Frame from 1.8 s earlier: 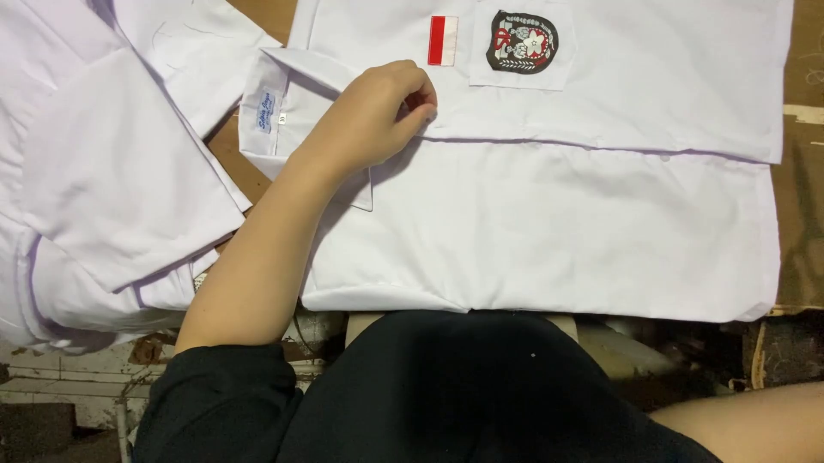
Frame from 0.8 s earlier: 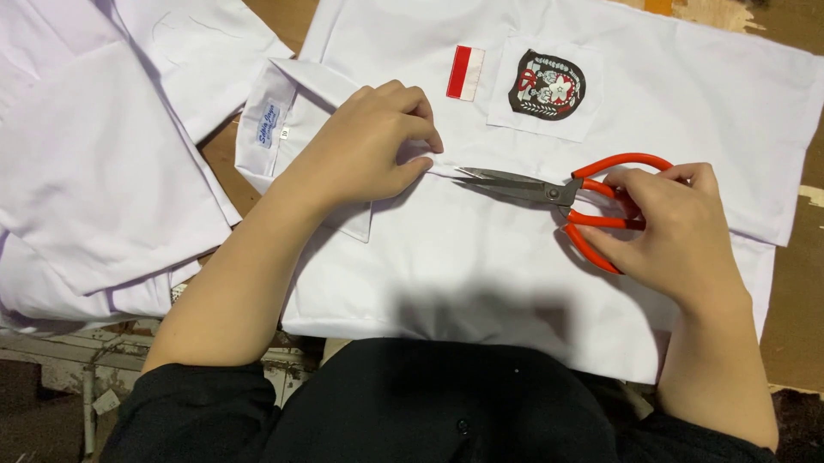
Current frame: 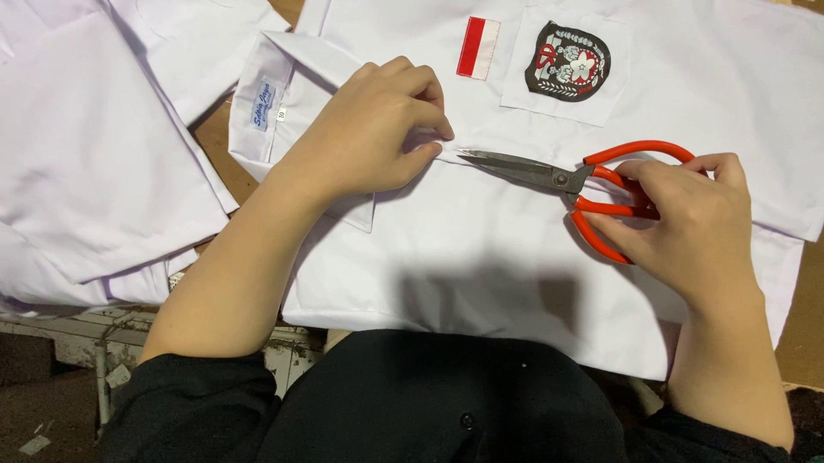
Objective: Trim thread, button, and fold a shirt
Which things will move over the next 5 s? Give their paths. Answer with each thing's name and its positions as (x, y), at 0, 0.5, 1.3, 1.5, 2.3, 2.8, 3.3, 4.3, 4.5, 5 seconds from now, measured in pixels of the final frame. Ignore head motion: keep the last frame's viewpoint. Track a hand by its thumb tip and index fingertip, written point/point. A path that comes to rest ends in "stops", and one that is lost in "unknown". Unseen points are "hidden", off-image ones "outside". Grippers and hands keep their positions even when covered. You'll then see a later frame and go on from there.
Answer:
left hand: (432, 144)/(446, 144) (436, 146)/(447, 144) (435, 147)/(447, 146) (433, 146)/(447, 147) (458, 144)/(454, 158) (459, 145)/(453, 152) (461, 145)/(451, 151) (455, 151)/(461, 149) (462, 151)/(461, 156) (461, 141)/(458, 145)
right hand: (586, 207)/(622, 179) (583, 205)/(623, 181) (595, 209)/(623, 182) (602, 208)/(625, 180) (593, 213)/(628, 192) (579, 210)/(615, 185) (576, 201)/(604, 186) (579, 213)/(616, 183) stops

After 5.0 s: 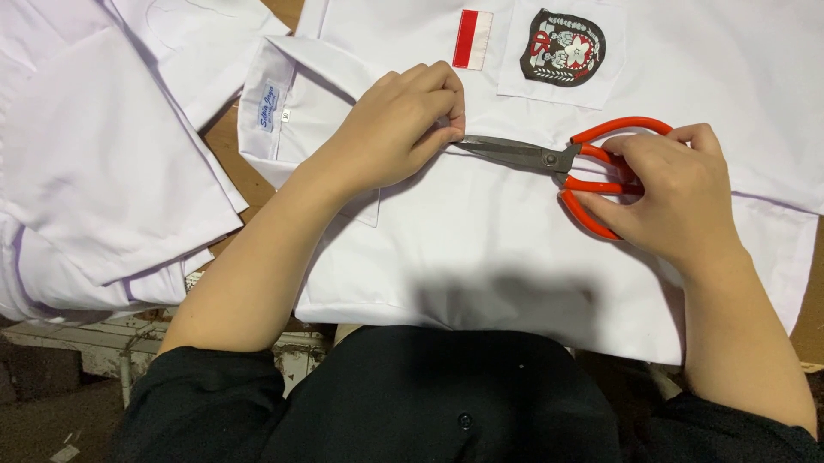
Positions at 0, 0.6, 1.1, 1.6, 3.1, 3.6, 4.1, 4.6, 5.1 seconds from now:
red-handled scissors: (558, 162) (547, 160) (571, 150) (612, 110) (594, 113) (594, 112) (617, 91) (613, 97) (628, 91)
left hand: (454, 128)/(451, 132) (449, 125)/(448, 135) (434, 78)/(433, 87) unknown
right hand: (580, 188)/(609, 165) (569, 184)/(596, 164) (577, 186)/(611, 149) (604, 155)/(647, 122) (598, 156)/(636, 132) (597, 155)/(635, 132) (612, 140)/(650, 121) (608, 142)/(652, 130) (616, 138)/(661, 128)

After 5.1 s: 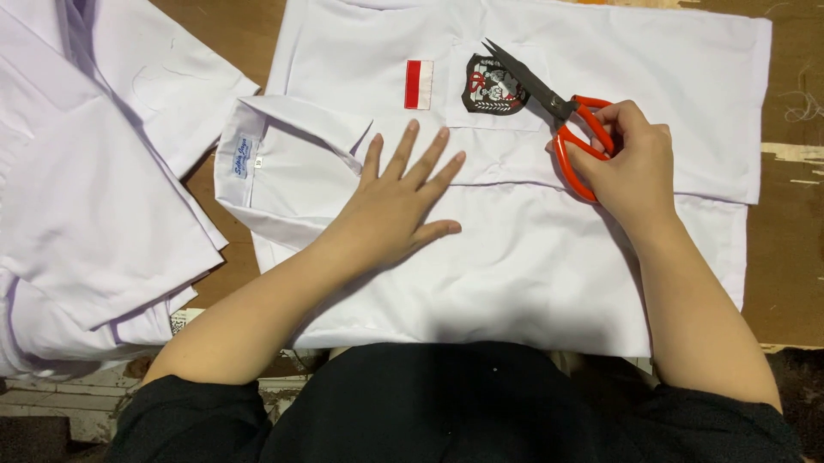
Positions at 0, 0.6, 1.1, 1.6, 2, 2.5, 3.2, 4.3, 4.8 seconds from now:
red-handled scissors: (560, 109) (564, 107) (580, 96) (577, 94) (571, 98) (562, 105) (551, 118) (551, 123) (545, 119)
left hand: (459, 226)/(462, 155) (442, 206)/(424, 139) (425, 182)/(411, 148) (459, 70)/(469, 54) (461, 65)/(466, 67) (459, 57)/(460, 68) (462, 58)/(463, 71) stops
right hand: (557, 150)/(593, 138) (567, 141)/(600, 123) (575, 133)/(605, 114) (565, 126)/(602, 121) (566, 134)/(597, 123) (569, 143)/(597, 130) (561, 152)/(573, 126) (559, 154)/(572, 129) (552, 151)/(570, 135)

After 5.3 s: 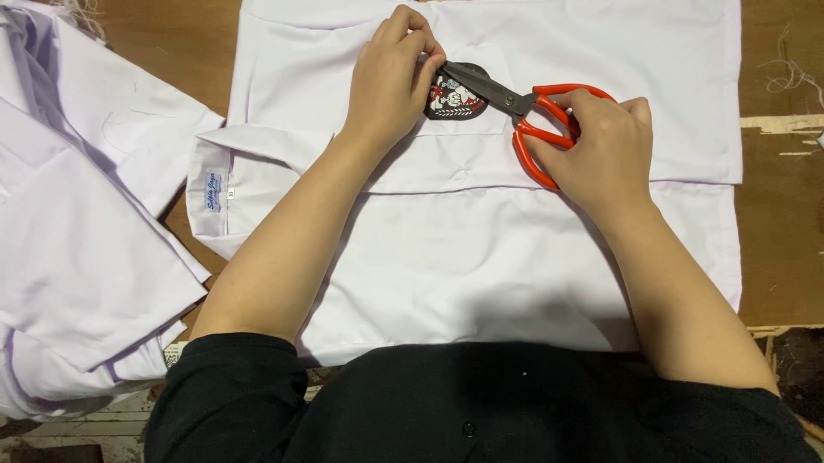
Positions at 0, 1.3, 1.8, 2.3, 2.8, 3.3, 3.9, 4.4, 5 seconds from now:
red-handled scissors: (518, 105) (536, 84) (615, 55) (612, 57) (793, 71) (808, 78) stops
right hand: (534, 136)/(546, 111) (548, 115)/(573, 100) (609, 94)/(647, 92) (603, 99)/(641, 93) (771, 97)/(821, 114) (642, 119)/(637, 102) (589, 148)/(585, 156) (593, 133)/(592, 133) (605, 144)/(601, 150)

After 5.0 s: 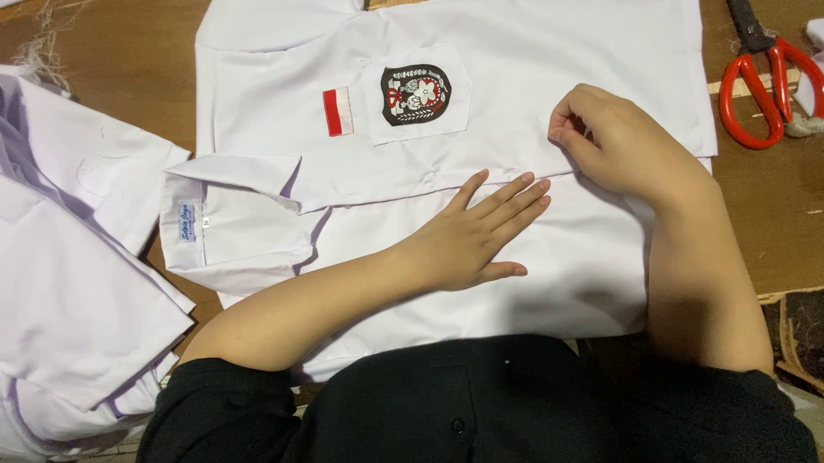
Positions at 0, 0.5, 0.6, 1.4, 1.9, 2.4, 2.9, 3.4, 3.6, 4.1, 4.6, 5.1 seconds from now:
white shirt with flag and badge: (445, 186) (445, 186) (445, 186) (445, 186) (445, 186) (445, 186) (445, 186) (445, 186) (445, 186) (451, 182) (432, 215) (436, 210)
left hand: (527, 273)/(547, 201) (527, 272)/(547, 200) (528, 272)/(548, 200) (525, 273)/(544, 201) (525, 273)/(545, 202) (526, 273)/(546, 201) (525, 274)/(548, 203) (491, 247)/(485, 200) (313, 163)/(321, 97) (271, 165)/(283, 142) (262, 189)/(262, 160) (248, 202)/(280, 170)
right hand: (564, 133)/(562, 138) (561, 119)/(550, 129) (563, 120)/(552, 132) (547, 153)/(546, 163) (765, 72)/(729, 69) (784, 43)/(763, 30) (802, 45)/(769, 31) (773, 8)/(757, 7) outside (329, 243)/(344, 235) (329, 231)/(331, 225) (323, 243)/(313, 215)

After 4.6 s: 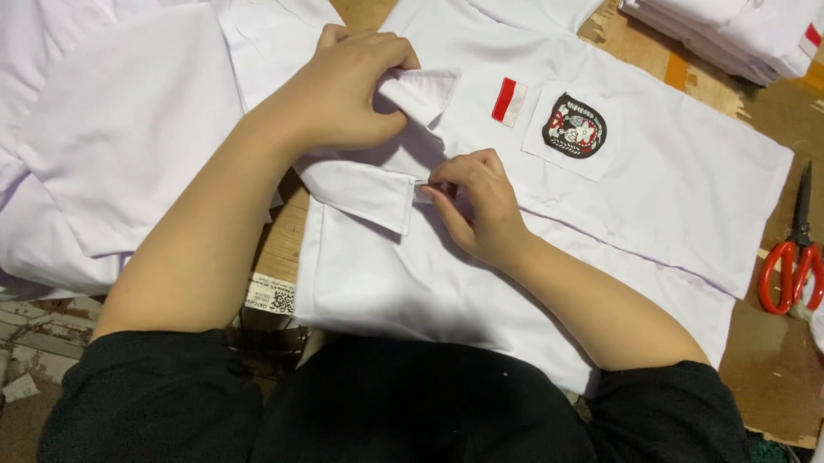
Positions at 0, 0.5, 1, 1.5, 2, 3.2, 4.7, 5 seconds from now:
white shirt with flag and badge: (541, 224) (542, 222) (546, 219) (549, 218) (552, 220) (555, 221) (559, 218) (563, 219)
left hand: (388, 116)/(403, 91) (372, 120)/(420, 110) (407, 143)/(413, 125) (398, 117)/(416, 115) (414, 127)/(409, 120) (408, 142)/(420, 148) (408, 152)/(423, 160) (416, 155)/(427, 156)
right hand: (426, 188)/(438, 185) (409, 195)/(417, 166) (431, 173)/(431, 174) (421, 185)/(424, 175) (424, 177)/(422, 168) (431, 164)/(436, 179) (443, 160)/(451, 166) (449, 152)/(454, 160)

